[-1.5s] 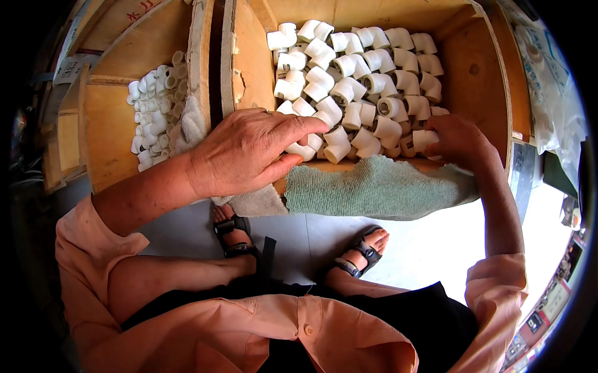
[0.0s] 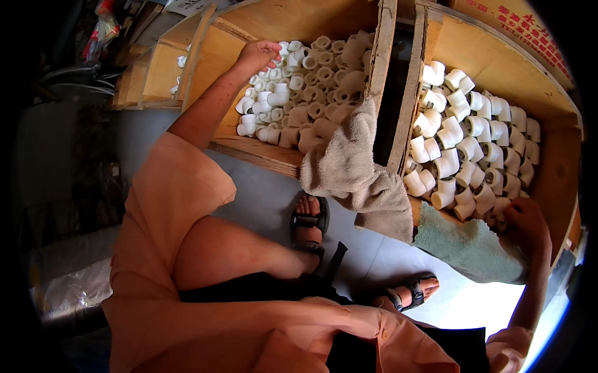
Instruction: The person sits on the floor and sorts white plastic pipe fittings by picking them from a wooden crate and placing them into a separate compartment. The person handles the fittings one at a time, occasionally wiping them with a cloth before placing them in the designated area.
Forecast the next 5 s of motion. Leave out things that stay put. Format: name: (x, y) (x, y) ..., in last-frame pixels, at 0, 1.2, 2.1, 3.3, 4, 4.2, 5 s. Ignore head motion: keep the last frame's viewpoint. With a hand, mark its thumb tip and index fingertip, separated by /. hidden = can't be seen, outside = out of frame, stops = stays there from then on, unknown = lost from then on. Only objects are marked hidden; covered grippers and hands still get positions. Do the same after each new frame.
white plastic elbow fitting: (278, 95) (455, 70) (519, 222) (513, 226) stops
white plastic elbow fitting: (262, 103) (262, 103) (262, 103) (262, 103) (265, 106) (277, 94) (507, 162)
left hand: (277, 55)/(280, 49) (415, 38)/(417, 32) (419, 208)/(437, 203) (361, 21)/(370, 18) (266, 107)/(264, 98) (276, 94)/(270, 88) (511, 158)/(496, 136)
right hand: (510, 214)/(510, 215) (527, 185)/(522, 151) (521, 228)/(524, 221) (522, 215)/(522, 216) (523, 213)/(522, 214) (522, 212)/(521, 212) (518, 212)/(515, 160)

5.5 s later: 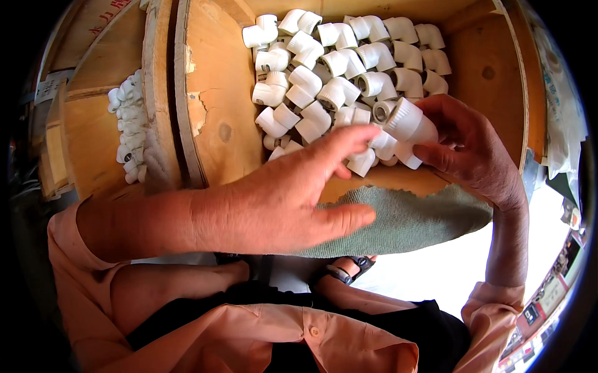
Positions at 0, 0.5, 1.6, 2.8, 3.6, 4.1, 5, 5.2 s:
white plastic elbow fitting: (409, 131) (405, 166) stops
white plastic elbow fitting: hidden hidden (99, 170) (137, 147) (112, 62) (370, 142) (437, 159) (436, 159)
left hand: (364, 213)/(374, 137) (338, 265)/(381, 210) (110, 30)/(125, 19) (130, 158)/(130, 144) (107, 82)/(113, 32) (357, 174)/(366, 122) (310, 171)/(337, 134) (308, 176)/(338, 140)
right hand: (418, 152)/(414, 117) (424, 169)/(418, 154) (436, 133)/(432, 127) (436, 123)/(431, 121) (420, 115)/(417, 86) (375, 184)/(372, 112) (445, 176)/(442, 150) (444, 172)/(442, 149)

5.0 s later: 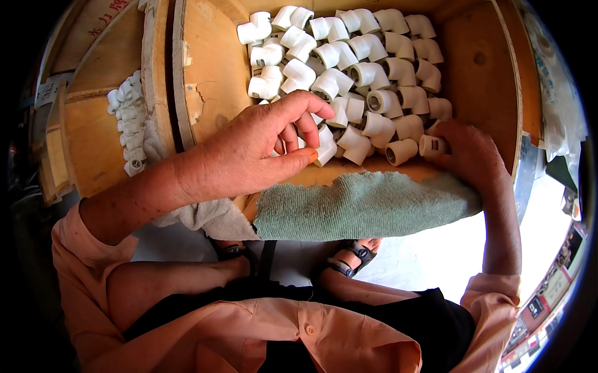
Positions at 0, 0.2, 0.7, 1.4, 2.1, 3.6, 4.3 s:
white plastic elbow fitting: (433, 145) (432, 145) (426, 151) (421, 147) (421, 153) stops
white plastic elbow fitting: hidden hidden hidden hidden hidden (142, 77) (220, 26)
left hand: (304, 156)/(329, 119) (302, 161)/(330, 125) (304, 163)/(331, 131) (296, 123)/(326, 97) (113, 71)/(120, 65) (144, 83)/(139, 73) (167, 76)/(164, 15)
right hand: (442, 162)/(438, 136) (441, 158)/(437, 135) (434, 157)/(429, 137) (437, 154)/(437, 141) (448, 134)/(447, 122) (445, 131)/(445, 135) (430, 115)/(430, 95)

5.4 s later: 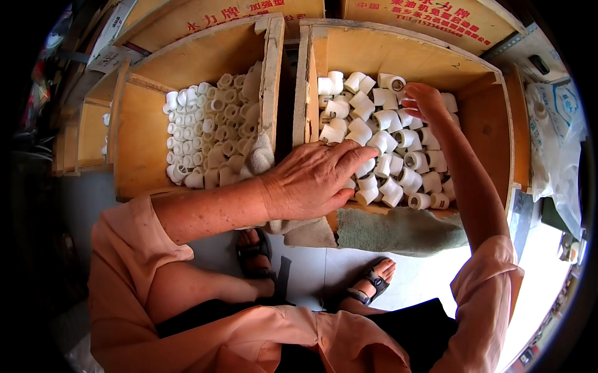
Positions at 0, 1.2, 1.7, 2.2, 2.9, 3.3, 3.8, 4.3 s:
white plastic elbow fitting: hidden (244, 88) (261, 84) (238, 80) (349, 163) (415, 111) (417, 87) (418, 87)
left hand: (343, 192)/(375, 151) (204, 64)/(209, 53) (254, 94)/(248, 88) (229, 78)/(243, 85) (335, 171)/(337, 165) (336, 187)/(342, 166) (326, 193)/(343, 170) (308, 128)/(321, 124)
right hand: (406, 87)/(403, 89) (358, 221)/(357, 216) (361, 219)/(356, 214) (357, 221)/(356, 214) (352, 205)/(363, 137) (415, 122)/(416, 118) (426, 92)/(425, 92) (421, 125)/(419, 108)

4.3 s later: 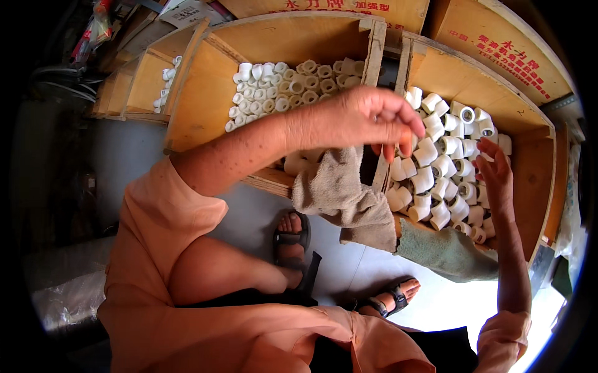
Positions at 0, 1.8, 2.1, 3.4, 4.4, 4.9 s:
white plastic elbow fitting: hidden (325, 89) (432, 184) (498, 133) (502, 142) (502, 142)
left hand: (407, 134)/(414, 135) (321, 102)/(341, 74) (417, 203)/(448, 170) (405, 223)/(442, 199) (333, 29)/(342, 26) (258, 82)/(252, 67)
right hand: (481, 159)/(482, 143) (416, 237)/(417, 211) (456, 195)/(423, 198) (504, 145)/(507, 139) (510, 177)/(511, 163) (510, 182)/(509, 169)

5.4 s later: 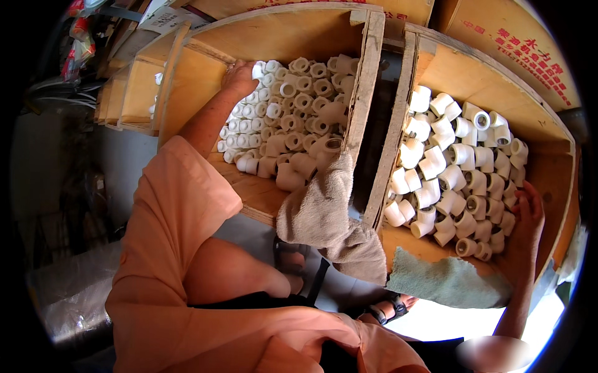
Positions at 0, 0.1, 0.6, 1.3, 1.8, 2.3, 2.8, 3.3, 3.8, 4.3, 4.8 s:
white plastic elbow fitting: (257, 71) (257, 75) (247, 73) (452, 223) (519, 168) (526, 153) (531, 161) stops
white plastic elbow fitting: (232, 76) (232, 76) (232, 76) (232, 76) (232, 76) (232, 76) (232, 76) (234, 74) (233, 73) (238, 79) (266, 33)
left hand: (256, 82)/(254, 62) (258, 86)/(254, 68) (253, 75)/(247, 61) (428, 231)/(481, 212) (412, 224)/(469, 201) (413, 221)/(452, 200) (388, 90)/(408, 68) (225, 82)/(221, 70) (234, 82)/(232, 63) (239, 90)/(230, 76) (269, 42)/(260, 30)
right hand: (525, 196)/(525, 182) (523, 196)/(524, 183) (512, 191)/(510, 181) (447, 228)/(431, 203) (525, 169)/(514, 163) (525, 168)/(520, 167) (522, 185)/(515, 170) (443, 256)/(441, 241) (450, 250)/(446, 241) (449, 251)/(445, 240) (450, 246)/(450, 227)

